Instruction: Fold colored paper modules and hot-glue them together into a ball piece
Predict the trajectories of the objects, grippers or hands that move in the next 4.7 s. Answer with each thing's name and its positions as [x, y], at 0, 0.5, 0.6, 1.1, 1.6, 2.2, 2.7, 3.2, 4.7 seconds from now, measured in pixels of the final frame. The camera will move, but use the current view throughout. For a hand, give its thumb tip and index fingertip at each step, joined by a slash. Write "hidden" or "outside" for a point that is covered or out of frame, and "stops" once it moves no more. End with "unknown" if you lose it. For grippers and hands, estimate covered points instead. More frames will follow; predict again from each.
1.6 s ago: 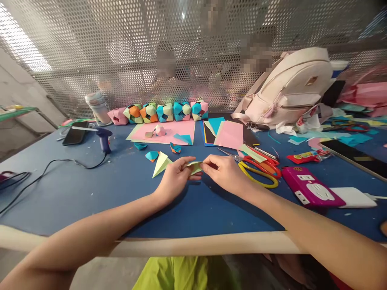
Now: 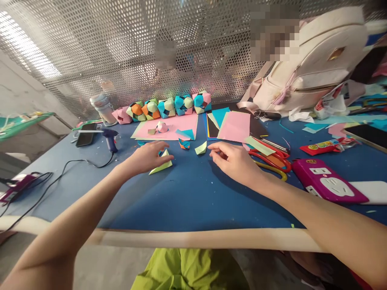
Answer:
large light green folded paper triangle: [162, 164] [195, 189] [209, 191] [226, 185] stops
teal blue paper module: [141, 143] [141, 143] [141, 143] [141, 143] [141, 143] [145, 140] [148, 138] [156, 138] [156, 129]
left hand: [171, 155]/[169, 151] [184, 183]/[187, 189] [199, 186]/[200, 192] [199, 168]/[201, 166] [188, 153]/[197, 147] [162, 145]/[167, 141] [145, 144]/[149, 144] [150, 142]/[153, 138] [155, 128]/[154, 128]
right hand: [213, 153]/[207, 152] [212, 155]/[205, 156] [215, 152]/[207, 153] [220, 145]/[213, 144] [220, 153]/[218, 157] [218, 156]/[216, 160] [217, 156]/[215, 160] [217, 157]/[216, 161] [203, 154]/[204, 152]

